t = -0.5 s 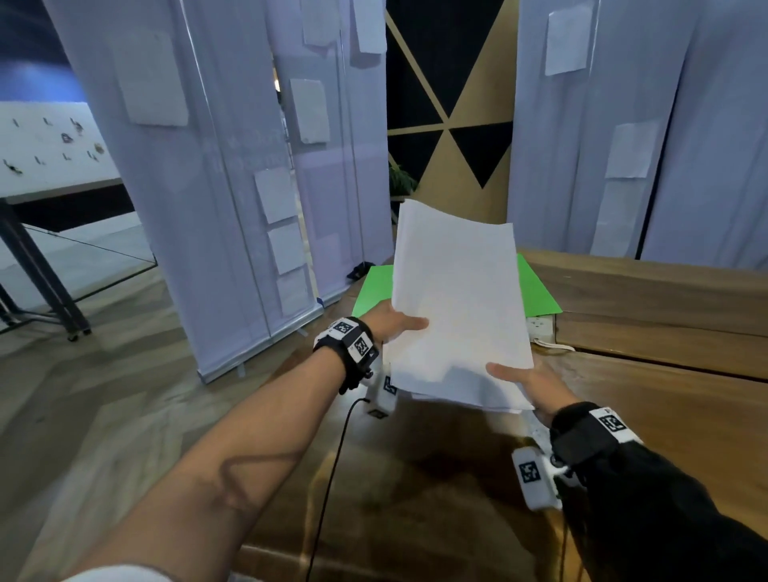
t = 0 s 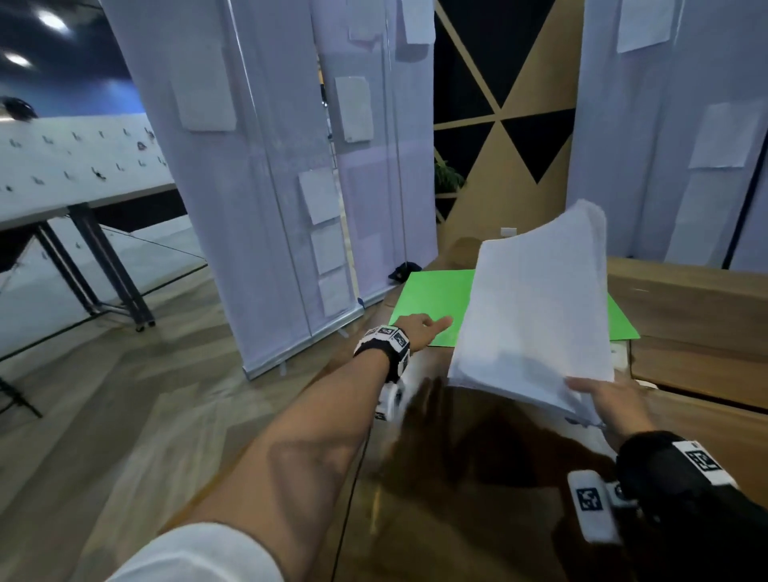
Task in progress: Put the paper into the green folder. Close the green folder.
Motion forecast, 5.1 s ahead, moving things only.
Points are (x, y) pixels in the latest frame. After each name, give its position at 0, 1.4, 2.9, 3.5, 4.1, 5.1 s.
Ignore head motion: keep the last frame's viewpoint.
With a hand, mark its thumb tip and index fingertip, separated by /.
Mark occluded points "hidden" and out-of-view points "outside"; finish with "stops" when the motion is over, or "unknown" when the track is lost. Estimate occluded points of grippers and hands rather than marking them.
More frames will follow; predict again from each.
stack of white paper: (534, 314) (546, 353) (504, 428) (506, 432) (497, 434) (523, 464)
green folder: (442, 302) (438, 390) (415, 429) (417, 425) (401, 417) (459, 408)
left hand: (452, 319)/(434, 335) (424, 429)/(397, 414) (349, 440)/(306, 405) (314, 396)/(282, 380) (331, 352)/(348, 297) (490, 345)/(474, 328)
right hand: (559, 380)/(567, 372) (580, 406)/(589, 406) (561, 481)/(575, 467) (564, 482)/(581, 469) (508, 462)/(539, 402) (562, 306)/(509, 334)

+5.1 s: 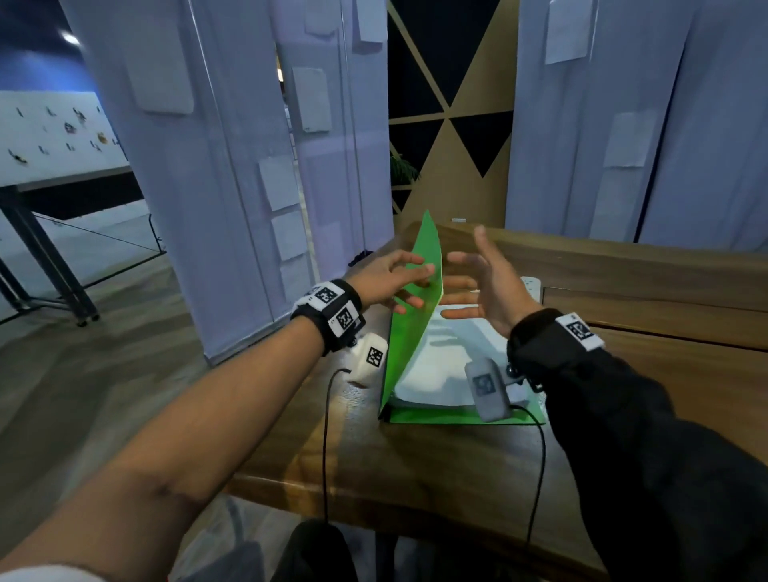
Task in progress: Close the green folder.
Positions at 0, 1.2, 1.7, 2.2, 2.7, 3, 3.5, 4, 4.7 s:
green folder: (412, 322) (456, 349) (454, 352) (452, 355) (452, 357) (451, 354) (423, 285) (410, 303) (419, 323)
left hand: (432, 269)/(422, 264) (424, 362)/(401, 338) (413, 363)/(381, 359) (401, 362)/(382, 368) (415, 355)/(388, 356) (422, 355)/(403, 350) (382, 296)/(364, 274) (349, 329)/(341, 335) (362, 349)/(349, 345)
right hand: (475, 231)/(444, 260) (507, 361)/(518, 368) (500, 370)/(516, 372) (507, 376)/(504, 352) (492, 383)/(503, 360) (499, 389)/(508, 354) (452, 303)/(468, 307) (431, 314)/(452, 320) (452, 345)/(464, 344)

